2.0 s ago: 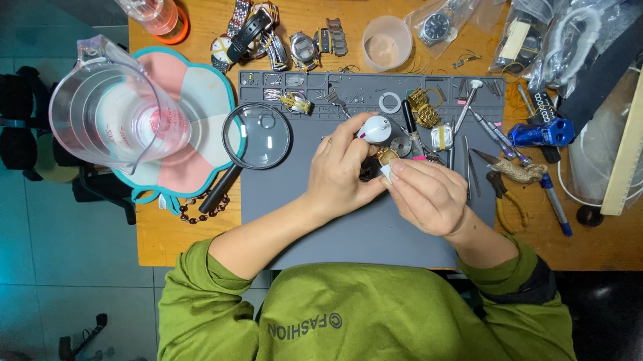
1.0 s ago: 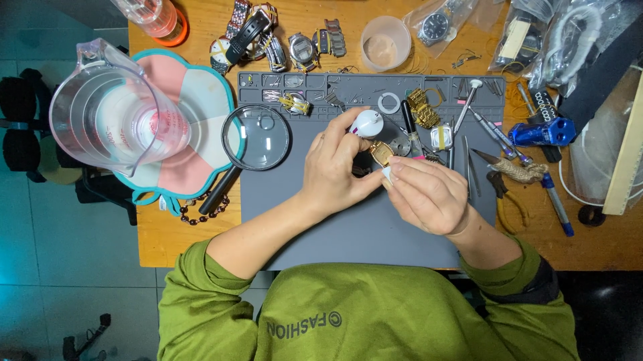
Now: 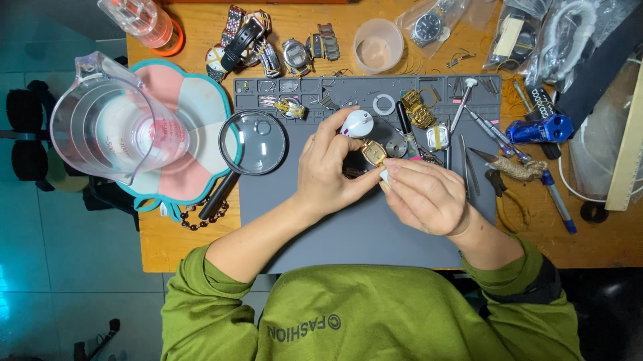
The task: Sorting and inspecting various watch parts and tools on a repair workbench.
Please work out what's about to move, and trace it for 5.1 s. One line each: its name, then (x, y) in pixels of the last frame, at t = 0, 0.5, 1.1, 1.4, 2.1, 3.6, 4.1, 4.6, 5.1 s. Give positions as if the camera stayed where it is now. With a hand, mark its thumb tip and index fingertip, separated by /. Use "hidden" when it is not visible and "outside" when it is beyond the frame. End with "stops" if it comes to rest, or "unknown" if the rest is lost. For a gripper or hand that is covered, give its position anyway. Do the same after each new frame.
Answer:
gold watch case: (374, 152) (373, 152) (384, 167) (383, 167) (382, 162) (381, 159) (380, 156) stops
white and purple glue tube: (357, 124) (356, 124) (373, 134) (370, 133) (369, 129) (367, 127) (365, 126) (362, 123) (360, 123)
small white glue cap with pin: (384, 175) (383, 176) (417, 124) (400, 128) (420, 117) (398, 161) (397, 163) (396, 167) (395, 170)
left hand: (384, 163)/(357, 151) (383, 163)/(357, 150) (396, 180)/(379, 154) (394, 178)/(377, 154) (391, 175)/(376, 150) (388, 171)/(375, 145) (386, 169)/(374, 144) stops
right hand: (384, 184)/(388, 180) (385, 183)/(386, 181) (413, 122)/(417, 126) (390, 120)/(399, 127) (411, 116)/(404, 104) (396, 163)/(399, 155) (399, 166)/(403, 163) (396, 169)/(399, 168) (394, 173)/(397, 171)

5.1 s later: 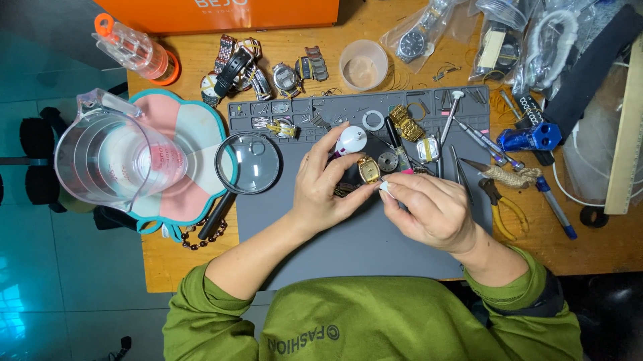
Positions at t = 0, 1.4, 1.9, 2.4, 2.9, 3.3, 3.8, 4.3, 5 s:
small white glue cap with pin: (385, 187) (370, 138) (372, 139) (394, 174) (386, 174) (383, 176) (385, 180) (385, 185) (401, 185)
right hand: (385, 189)/(387, 188) (364, 134)/(365, 137) (366, 138)/(360, 133) (398, 176)/(395, 166) (392, 175)/(386, 169) (390, 176)/(384, 171) (388, 179)/(385, 179) (387, 182)/(388, 189) (385, 196)/(385, 199)

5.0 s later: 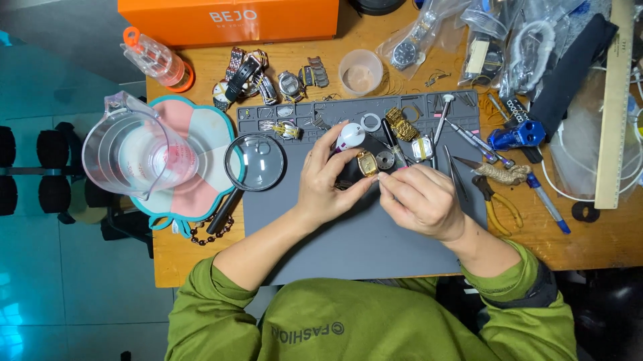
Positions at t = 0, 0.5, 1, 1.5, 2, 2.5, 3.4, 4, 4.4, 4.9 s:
gold watch case: (367, 163) (369, 169) (373, 178) (374, 175) (372, 171) (369, 172) (366, 168) (360, 162) stops
white and purple glue tube: (350, 136) (352, 141) (357, 151) (359, 147) (358, 145) (356, 145) (351, 142) (341, 137) (339, 135) (343, 138)
small white glue cap with pin: (395, 166) (406, 164) (372, 145) (377, 136) (388, 159) (378, 162) (383, 157) (372, 167) (381, 166) (373, 169)
left hand: (375, 174)/(360, 154) (379, 181)/(362, 160) (382, 191)/(365, 170) (380, 187)/(365, 165) (378, 186)/(366, 160) (377, 184)/(363, 159) (374, 181)/(359, 157) (369, 175)/(353, 151) stops
right hand: (382, 178)/(382, 181) (407, 162)/(399, 160) (370, 143)/(374, 145) (377, 135)/(375, 131) (384, 161)/(381, 150) (374, 164)/(371, 155) (379, 155)/(380, 148) (372, 166)/(368, 159) (377, 165)/(374, 158) (367, 169)/(369, 160)

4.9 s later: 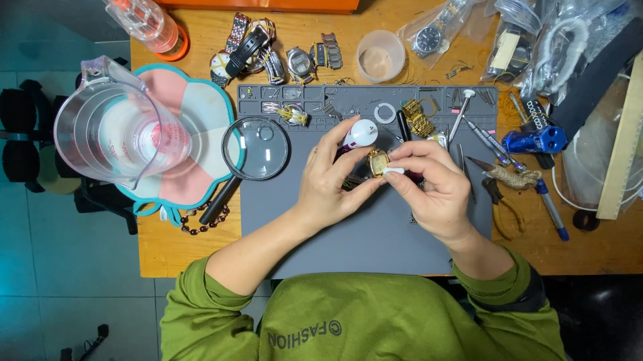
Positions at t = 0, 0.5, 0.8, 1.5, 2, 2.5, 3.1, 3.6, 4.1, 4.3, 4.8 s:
gold watch case: (379, 162) (378, 162) (378, 162) (384, 170) (386, 173) (386, 173) (378, 168) (378, 165) stops
white and purple glue tube: (362, 134) (361, 134) (360, 134) (372, 141) (376, 145) (376, 144) (366, 139) (365, 136) stops
small white glue cap with pin: (394, 171) (402, 169) (405, 167) (411, 162) (413, 159) (409, 159) (391, 171) (382, 172) (381, 180) (381, 180) (410, 175)
left hand: (384, 175)/(370, 150) (386, 176)/(371, 151) (385, 176)/(371, 151) (387, 182)/(379, 156) (389, 185)/(382, 159) (389, 186)/(381, 159) (386, 180)/(374, 155) stops
right hand: (388, 171)/(390, 162) (395, 167)/(399, 161) (399, 164)/(401, 160) (404, 159)/(405, 154) (406, 157)/(407, 152) (407, 158)/(408, 151) (390, 171)/(389, 162) (387, 175)/(382, 166) (384, 180)/(381, 177) (385, 181)/(381, 177) (408, 173)/(404, 165)

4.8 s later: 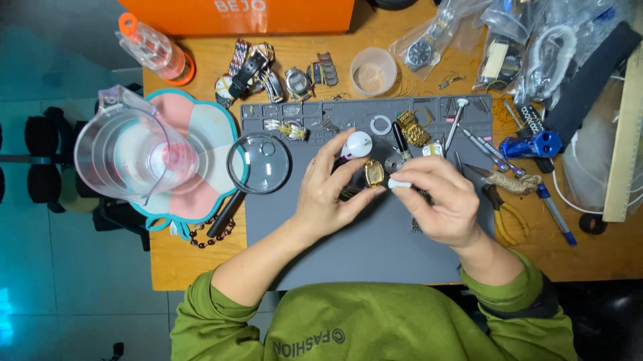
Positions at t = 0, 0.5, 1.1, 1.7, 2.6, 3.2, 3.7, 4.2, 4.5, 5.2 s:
small white glue cap with pin: (399, 183) (396, 130) (390, 133) (390, 134) (389, 135) (388, 136) (383, 141) (386, 138) (376, 145) hidden
right hand: (397, 182)/(393, 175) (386, 135)/(385, 136) (383, 136)/(383, 139) (381, 136)/(384, 140) (380, 138)/(383, 141) (380, 138)/(382, 143) (379, 140)/(378, 144) (379, 139)/(380, 143) (373, 144)/(370, 145) (359, 156)/(385, 144)

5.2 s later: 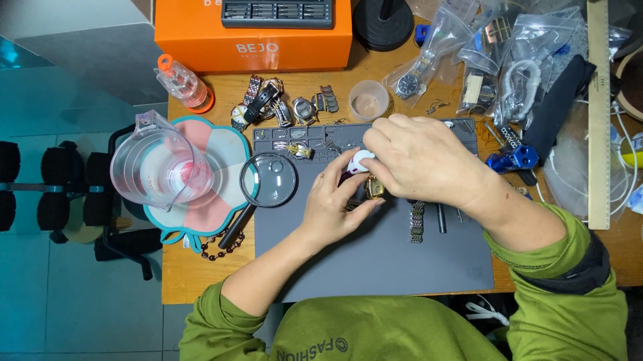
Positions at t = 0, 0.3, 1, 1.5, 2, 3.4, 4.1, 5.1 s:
gold watch case: (375, 188) (375, 188) (368, 179) (355, 166) (371, 214) (428, 268) (427, 269) (425, 263)
white and purple glue tube: (360, 163) (359, 163) (350, 155) (341, 50) (340, 72) (326, 79) (351, 61) (356, 76)
small white glue cap with pin: hidden hidden hidden hidden (319, 41) (302, 75) (349, 29) (357, 39)
left hand: (380, 200)/(368, 178) (380, 201)/(368, 178) (375, 192)/(362, 169) (363, 181)/(347, 153) (382, 230)/(367, 192) (409, 273)/(431, 246) (405, 273)/(430, 249) (406, 264)/(430, 246)
right hand: (359, 162)/(381, 152) (360, 165)/(383, 160) (352, 150)/(365, 148) (340, 20)/(360, 23) (369, 51)/(383, 44) (351, 86)/(350, 83) (333, 87)/(361, 60) (339, 72)/(365, 67)

